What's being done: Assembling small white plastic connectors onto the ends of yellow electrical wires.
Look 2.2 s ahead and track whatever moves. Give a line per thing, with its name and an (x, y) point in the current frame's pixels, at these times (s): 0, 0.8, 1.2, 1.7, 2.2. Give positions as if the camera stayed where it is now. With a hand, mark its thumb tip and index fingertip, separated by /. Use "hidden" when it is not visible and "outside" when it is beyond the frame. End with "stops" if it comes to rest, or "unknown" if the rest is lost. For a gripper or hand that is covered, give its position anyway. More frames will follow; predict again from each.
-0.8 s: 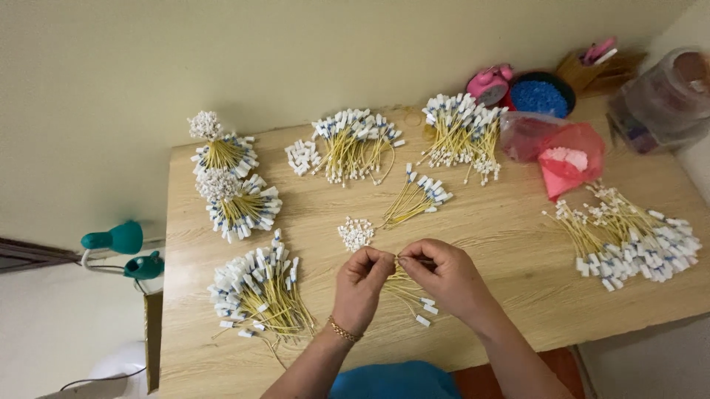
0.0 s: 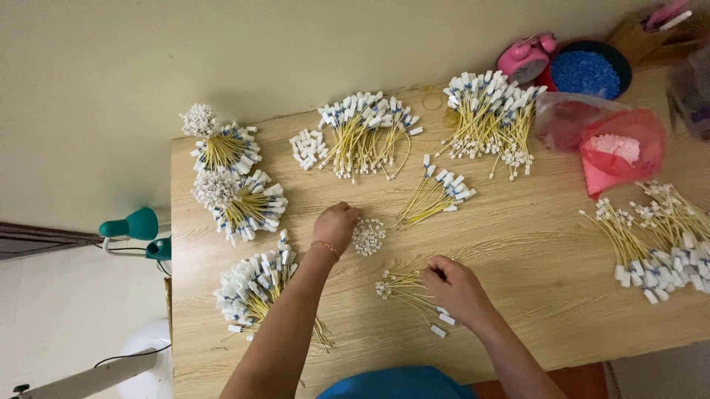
left hand: (355, 218)/(360, 211) (356, 216)/(361, 213) (366, 214)/(364, 211) (387, 258)/(392, 251) (393, 269)/(402, 261)
right hand: (424, 273)/(429, 281) (432, 275)/(434, 281) (435, 261)/(437, 271) (420, 274)/(422, 281) (419, 278)/(422, 285)

